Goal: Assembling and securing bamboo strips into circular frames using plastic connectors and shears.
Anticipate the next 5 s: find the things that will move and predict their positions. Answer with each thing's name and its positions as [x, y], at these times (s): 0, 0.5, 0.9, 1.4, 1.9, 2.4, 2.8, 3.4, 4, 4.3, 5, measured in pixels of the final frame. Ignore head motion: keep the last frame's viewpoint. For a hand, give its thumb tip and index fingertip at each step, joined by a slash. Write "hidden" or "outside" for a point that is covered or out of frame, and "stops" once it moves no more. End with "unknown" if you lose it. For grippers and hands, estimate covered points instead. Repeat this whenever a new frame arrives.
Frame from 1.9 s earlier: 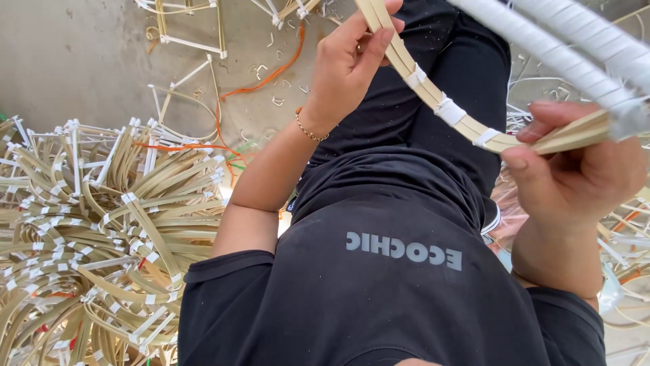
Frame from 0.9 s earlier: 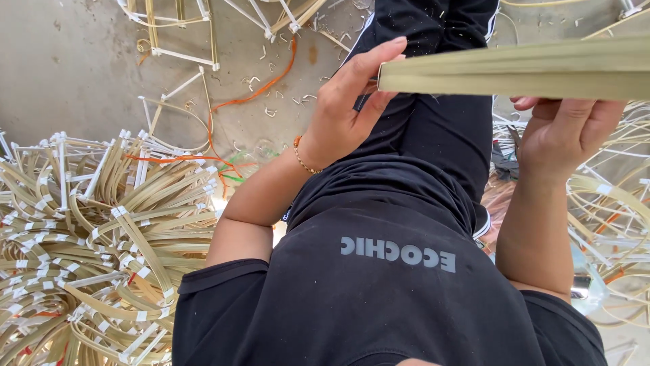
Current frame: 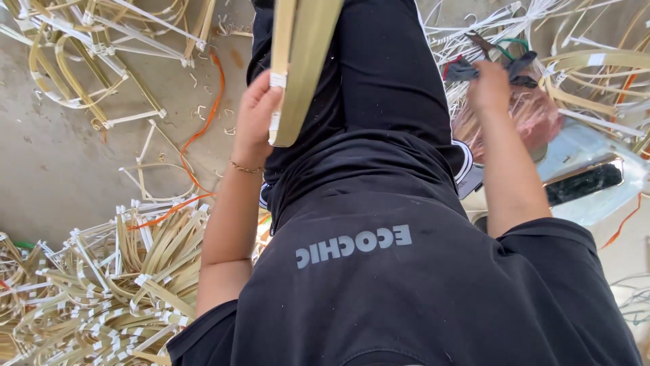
U-shaped bamboo frame with white bindings: [300, 66] [304, 69] [331, 70] [270, 63] [351, 121] [364, 144] [196, 151] [318, 134] [322, 103] [347, 79] [397, 34]
dark gray cloth: [477, 70] [463, 32] [297, 9] [448, 42] [447, 72] [447, 98] stops
left hand: [279, 83]/[290, 66] [289, 96]/[305, 75] [294, 108]/[305, 78] [276, 91]/[283, 61] [292, 82]/[286, 46] [296, 84]/[287, 64] [197, 65]/[198, 40] [236, 65]/[248, 49] [226, 81]/[207, 48] [252, 120]/[221, 95] [275, 132]/[253, 105]
right hand: [479, 77]/[479, 62] [469, 10]/[464, 9] [303, 33]/[319, 27] [452, 37]/[465, 29] [314, 69]/[319, 64] [287, 80]/[291, 72] [327, 88]/[328, 86] [308, 145]/[296, 105] [320, 113]/[321, 87] [359, 65]/[359, 48] [366, 76]/[355, 69]

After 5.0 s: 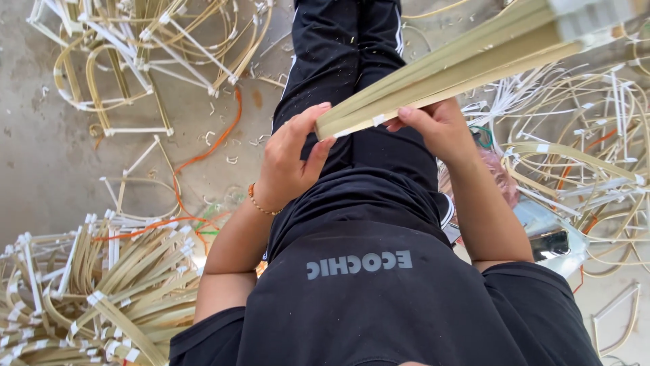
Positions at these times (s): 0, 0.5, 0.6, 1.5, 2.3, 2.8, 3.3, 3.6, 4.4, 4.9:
U-shaped bamboo frame with white bindings: [447, 76] [397, 148] [395, 150] [385, 150] [348, 98] [346, 95] [367, 90] [364, 87] hidden hidden
dark gray cloth: [454, 146] [454, 146] [454, 146] [454, 146] [454, 146] [458, 86] [375, 34] hidden hidden hidden
left hand: [331, 138]/[323, 110] [309, 122]/[309, 96] [311, 124]/[313, 100] [312, 123]/[317, 104] [342, 125]/[354, 110] [335, 118]/[344, 100] [337, 126]/[349, 105] [336, 133]/[348, 115] [325, 83]/[306, 43] [328, 82]/[306, 45]
right hand: [406, 110]/[395, 103] [504, 96]/[486, 71] [495, 94]/[481, 84] [464, 100]/[458, 88] [470, 101]/[476, 93] [469, 75]/[462, 73] [361, 46]/[368, 50] [372, 38]/[375, 47] [439, 147]/[449, 138] [451, 8]/[470, 8]

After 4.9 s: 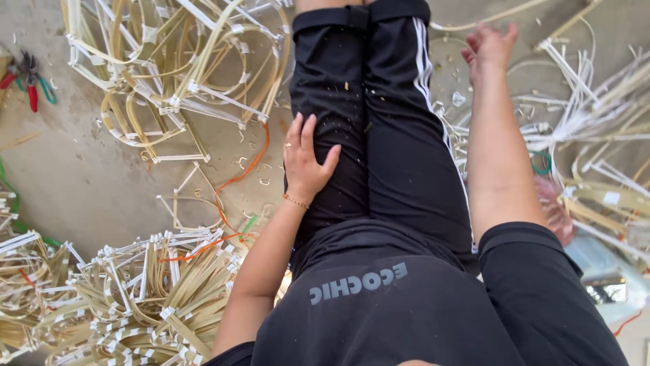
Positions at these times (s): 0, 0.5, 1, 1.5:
U-shaped bamboo frame with white bindings: [493, 17] [534, 8] [437, 149] [422, 151]
left hand: [336, 147]/[310, 117] [340, 147]/[312, 120] [371, 167]/[375, 152] [365, 195]/[375, 173]
right hand: [481, 26]/[506, 20] [529, 8]/outside [498, 96]/[496, 91] [479, 104]/[461, 113]

